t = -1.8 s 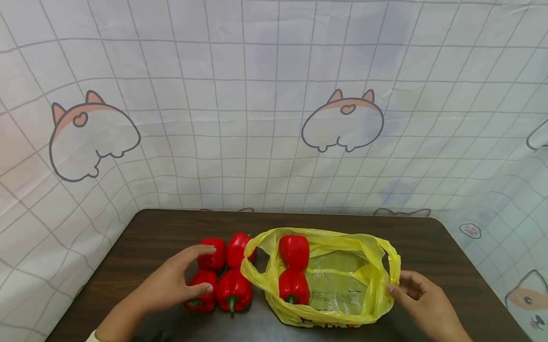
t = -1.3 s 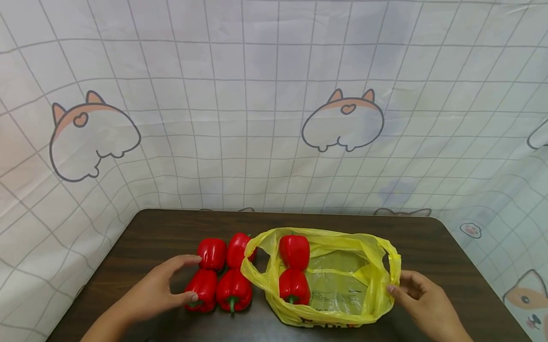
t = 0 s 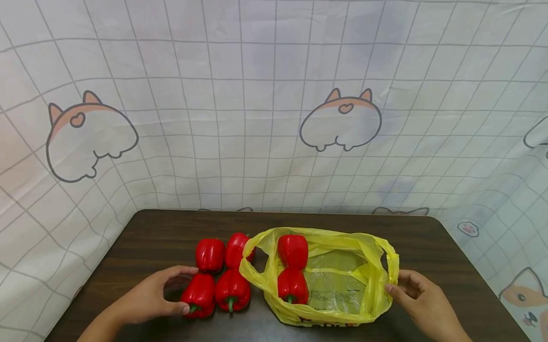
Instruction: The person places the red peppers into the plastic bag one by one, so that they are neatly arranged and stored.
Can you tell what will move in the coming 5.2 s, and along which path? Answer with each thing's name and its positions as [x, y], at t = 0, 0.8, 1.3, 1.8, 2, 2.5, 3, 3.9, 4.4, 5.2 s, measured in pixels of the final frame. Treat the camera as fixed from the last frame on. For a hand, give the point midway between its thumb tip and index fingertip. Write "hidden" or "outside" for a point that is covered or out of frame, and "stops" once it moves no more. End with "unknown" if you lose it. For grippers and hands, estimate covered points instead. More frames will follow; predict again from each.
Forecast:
red bell pepper: [199, 294] [195, 290] [204, 276] [226, 269] [235, 267] [255, 267] [271, 265] [304, 269] [321, 276] [326, 287]
left hand: [197, 283] [193, 278] [202, 267] [222, 261] [231, 260] [251, 259] [267, 259] [299, 262] [316, 268] [321, 279]

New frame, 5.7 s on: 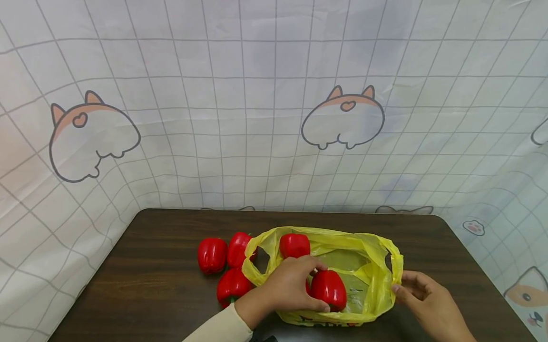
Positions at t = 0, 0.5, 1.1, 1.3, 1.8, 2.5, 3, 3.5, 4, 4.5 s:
left hand: [325, 283] [323, 285] [309, 276] [293, 272] [264, 261] [231, 251] [215, 248] [211, 249] stops

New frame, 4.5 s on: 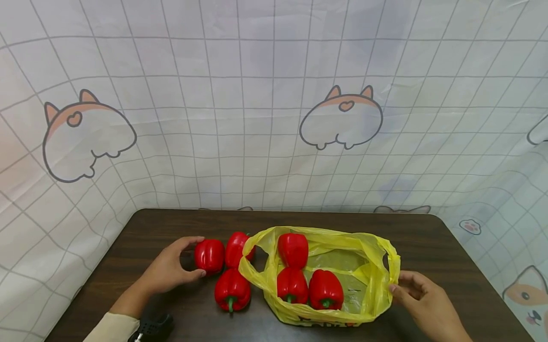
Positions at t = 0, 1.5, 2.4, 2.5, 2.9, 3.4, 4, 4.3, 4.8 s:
red bell pepper: [209, 256] [235, 236] [271, 236] [275, 237] [293, 242] [311, 247] [319, 248] [320, 248] [323, 253]
left hand: [207, 251] [231, 234] [265, 233] [270, 234] [288, 238] [304, 242] [314, 244] [317, 244] [321, 247]

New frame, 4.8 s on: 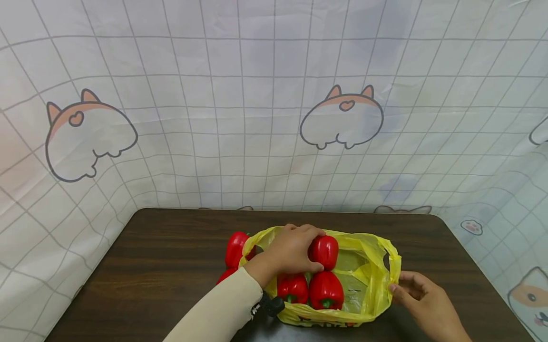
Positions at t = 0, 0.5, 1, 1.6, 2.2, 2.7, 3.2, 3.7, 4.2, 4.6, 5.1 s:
red bell pepper: [226, 276] [226, 276] [226, 276] [226, 276] [226, 276] [226, 276] [226, 276] [226, 276] [226, 276] [233, 293] [230, 293]
left hand: [321, 247] [317, 250] [318, 252] [304, 250] [275, 250] [247, 253] [233, 265] [229, 278] [229, 281] [228, 282] [224, 280]

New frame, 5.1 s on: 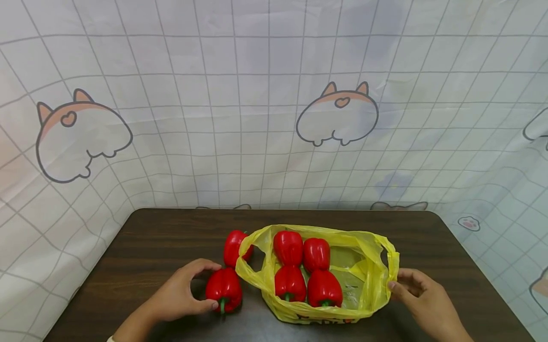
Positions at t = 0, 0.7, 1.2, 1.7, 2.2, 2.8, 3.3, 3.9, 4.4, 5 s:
red bell pepper: [223, 290] [221, 268] [239, 262] [260, 258] [285, 258] [315, 262] [326, 265] [344, 270] [355, 272] [357, 279]
left hand: [222, 280] [218, 261] [235, 256] [256, 253] [280, 253] [309, 257] [321, 257] [337, 263] [347, 265] [352, 273]

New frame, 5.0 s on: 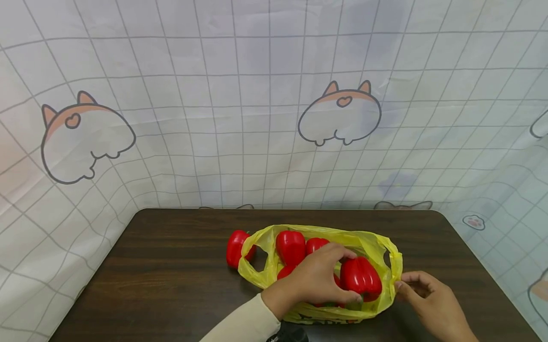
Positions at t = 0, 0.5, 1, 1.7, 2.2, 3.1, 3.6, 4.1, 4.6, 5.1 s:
red bell pepper: [360, 279] [364, 287] [363, 293] stops
left hand: [355, 273] [359, 282] [358, 291] [346, 281] [317, 265] [271, 245] [250, 241] [235, 239] [235, 242] [237, 244]

